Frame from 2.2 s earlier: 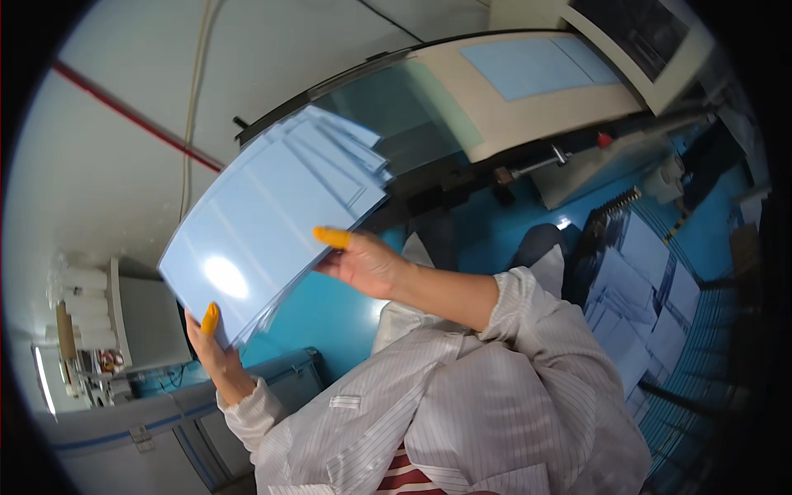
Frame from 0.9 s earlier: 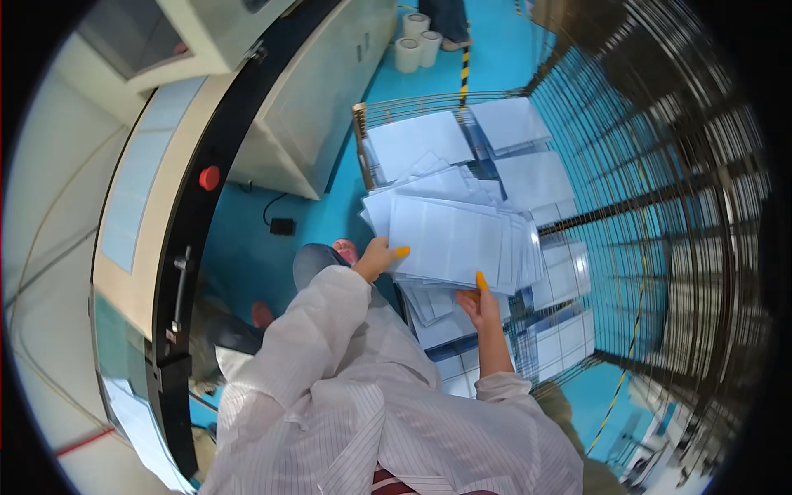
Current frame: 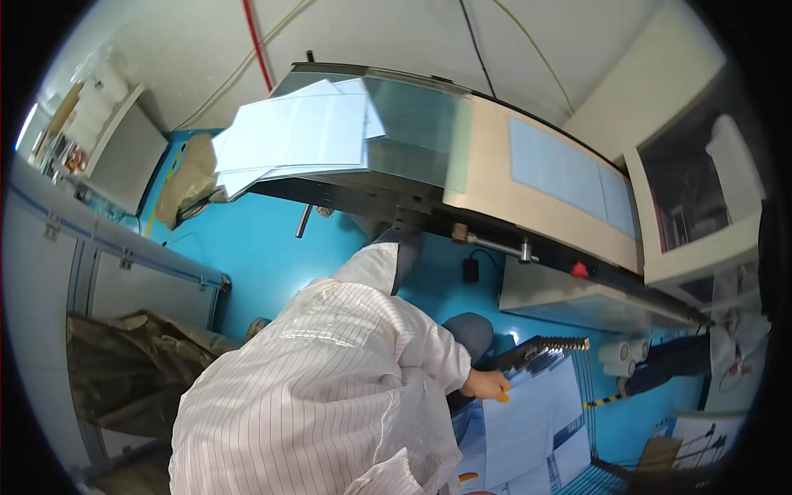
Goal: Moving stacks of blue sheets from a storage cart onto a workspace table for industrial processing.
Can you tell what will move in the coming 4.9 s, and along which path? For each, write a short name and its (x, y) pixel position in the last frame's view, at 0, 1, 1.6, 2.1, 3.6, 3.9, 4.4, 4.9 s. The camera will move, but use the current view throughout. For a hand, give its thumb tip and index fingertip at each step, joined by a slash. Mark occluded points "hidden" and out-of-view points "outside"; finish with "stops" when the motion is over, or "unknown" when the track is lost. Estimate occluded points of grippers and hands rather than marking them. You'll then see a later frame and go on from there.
small stack of blue sheets: (520, 423) (449, 248) (426, 254) (420, 251) (483, 314) (481, 311) (467, 304) (454, 266)
single blue sheet: hidden hidden hidden (283, 119) (428, 122) stops
left hand: (504, 397)/(498, 395) (221, 165)/(221, 167) (208, 149)/(216, 139) (301, 225)/(301, 215) (374, 141)/(365, 101) (383, 143)/(373, 102) (377, 126)/(380, 100) (362, 101)/(366, 94)
right hand: (472, 469)/(460, 446) (480, 296)/(472, 274) (452, 300)/(454, 278) (447, 308)/(445, 286) (498, 366)/(496, 347) (496, 365)/(496, 347) (484, 360)/(489, 341) (465, 313)/(458, 299)

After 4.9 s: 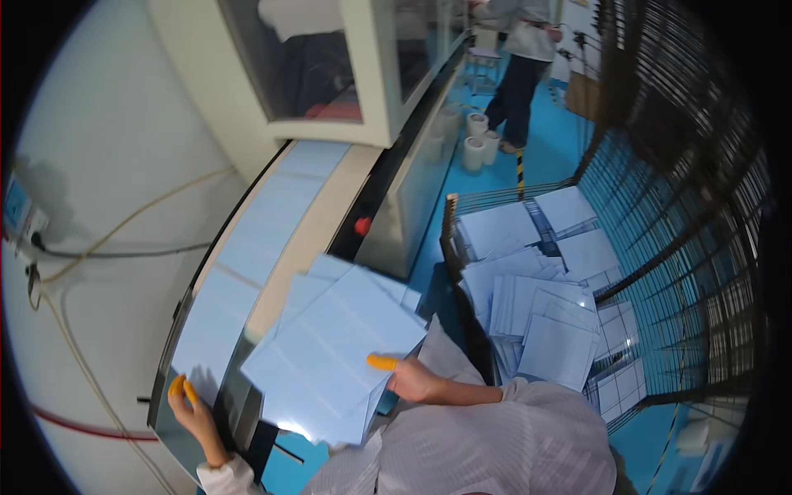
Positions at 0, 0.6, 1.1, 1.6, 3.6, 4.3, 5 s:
small stack of blue sheets: (337, 353) (335, 351) (335, 352) (335, 352) (335, 354) (338, 350) (361, 361)
left hand: (186, 386)/(181, 379) (171, 392)/(171, 386) (177, 399)/(175, 387) (179, 402)/(176, 388) (186, 388)/(172, 379) (262, 376)/(234, 364) (252, 399)/(229, 377)

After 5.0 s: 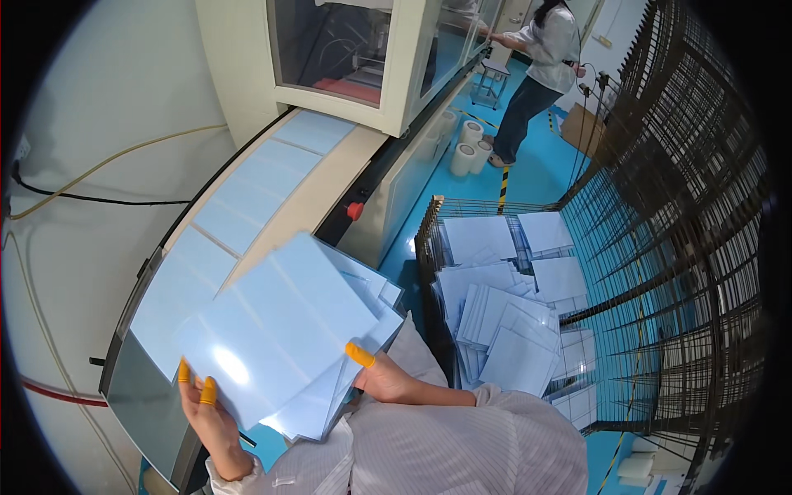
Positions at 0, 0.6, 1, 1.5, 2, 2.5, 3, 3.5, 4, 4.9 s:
small stack of blue sheets: (332, 353) (300, 341) (305, 337) (306, 341) (294, 343) (289, 345) (290, 338) (284, 338) stops
single blue sheet: (275, 328) (133, 397) (142, 405) (145, 397) (137, 394) (131, 395) (126, 389) (132, 392) stops
left hand: (214, 383)/(191, 357) (124, 457)/(115, 444) (119, 446)/(115, 439) (122, 436)/(116, 432) (147, 442)/(121, 424) (145, 451)/(119, 428) (141, 441)/(118, 421) (147, 448)/(119, 428) (152, 451)/(123, 432) (154, 452)/(122, 432)
right hand: (350, 346)/(338, 342) (349, 339)/(335, 330) (356, 335)/(344, 325) (356, 335)/(341, 331) (352, 344)/(342, 333) (327, 353)/(319, 345) (317, 349)/(305, 347) (321, 352)/(312, 353) (330, 352)/(321, 348) (333, 352)/(326, 347)

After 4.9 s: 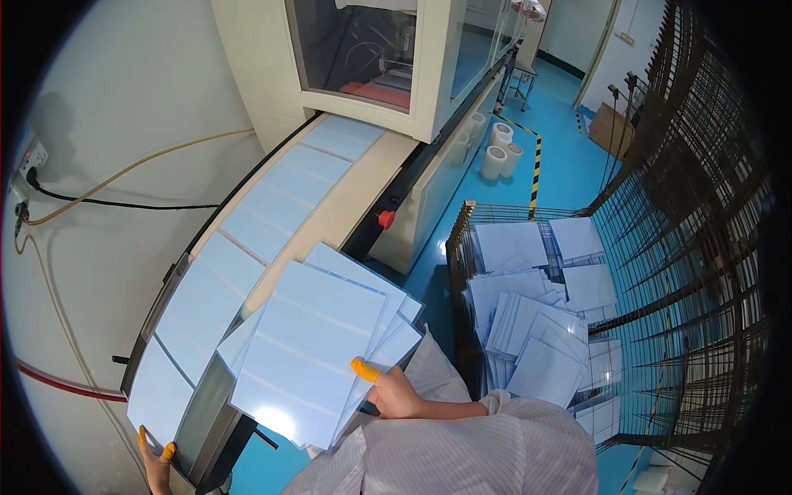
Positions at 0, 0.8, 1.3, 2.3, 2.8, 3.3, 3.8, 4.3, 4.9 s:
small stack of blue sheets: (312, 350) (317, 350) (327, 346) (369, 318) (380, 311) (373, 321) hidden hidden (395, 316)
single blue sheet: (158, 392) (160, 396) (163, 396) (170, 370) (167, 372) (169, 368) (173, 358) (180, 347) (193, 323)
left hand: (172, 447)/(142, 426) (175, 446)/(143, 425) (179, 436)/(147, 428) (184, 415)/(151, 409) (187, 410)/(152, 408) (190, 400)/(156, 401) (194, 395)/(161, 396) (201, 381)/(165, 382) (192, 380)/(170, 374)
right hand: (362, 364)/(355, 357) (363, 361)/(355, 351) (378, 346)/(365, 337) (431, 317)/(413, 310) (433, 316)/(414, 311) (428, 325)/(409, 320) unknown

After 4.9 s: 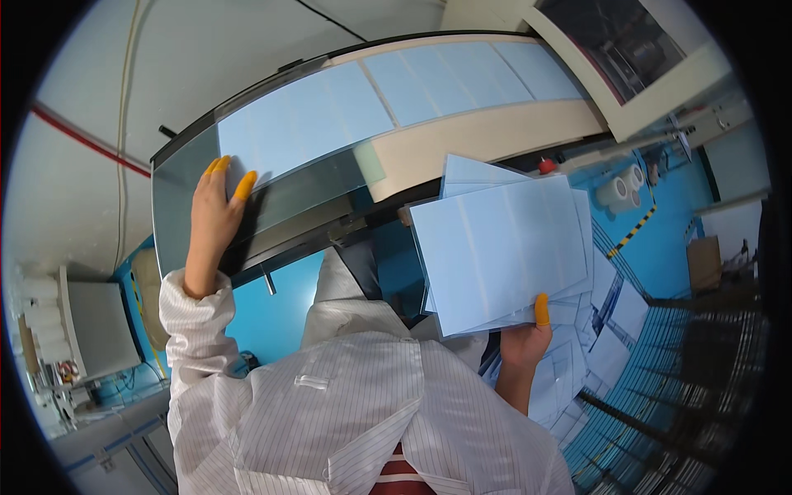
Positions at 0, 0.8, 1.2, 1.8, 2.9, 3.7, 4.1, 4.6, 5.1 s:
small stack of blue sheets: (499, 254) (496, 262) (506, 274) (521, 291) (510, 234) (500, 236) (483, 242) (474, 240) (462, 302)
single blue sheet: (303, 121) (334, 116) (415, 115) (415, 115) (264, 157) (319, 119) (335, 115) (462, 77) (462, 77)
left hand: (249, 181)/(226, 163) (246, 176)/(240, 153) (518, 173)/(535, 162) (557, 166)/(565, 150) (185, 181)/(183, 167) (234, 134)/(224, 122) (253, 126)/(239, 111) (382, 229)/(356, 192) (311, 201)/(306, 181)
right hand: (546, 299)/(534, 280) (537, 314)/(534, 295) (540, 323)/(536, 307) (546, 342)/(540, 325) (544, 297)/(531, 278) (541, 295)/(527, 276) (527, 291)/(516, 272) (509, 295)/(498, 274) (507, 290)/(495, 271)

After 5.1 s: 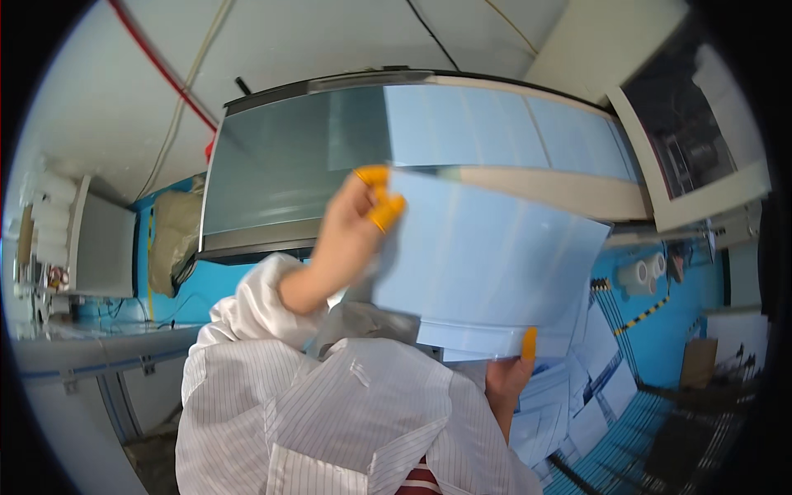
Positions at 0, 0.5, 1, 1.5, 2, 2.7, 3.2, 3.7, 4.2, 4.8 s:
small stack of blue sheets: (489, 337) (524, 279) (531, 279) (531, 281) (503, 281) (506, 317) (522, 287) (523, 279) (516, 280) (518, 288)
single blue sheet: (485, 250) (320, 142) (339, 131) (387, 128) (420, 128) (486, 125) stops
single blue sheet: hidden hidden hidden hidden hidden (466, 225) (294, 152) (312, 140) (358, 131) (397, 126)
left hand: (399, 204)/(398, 185) (243, 133)/(240, 122) (293, 181)/(262, 140) (340, 171)/(307, 133) (334, 157)/(324, 133) (366, 162)/(371, 149) (217, 142)/(219, 138) (265, 195)/(241, 156) (310, 176)/(275, 137) (339, 173)/(312, 134)
right hand: (533, 336)/(526, 316) (547, 333)/(540, 318) (556, 334)/(548, 319) (557, 335)/(547, 318) (539, 333)/(538, 310) (519, 329)/(520, 307) (550, 331)/(544, 312) (555, 327)/(545, 308) (549, 324)/(540, 306) (551, 328)/(546, 310)

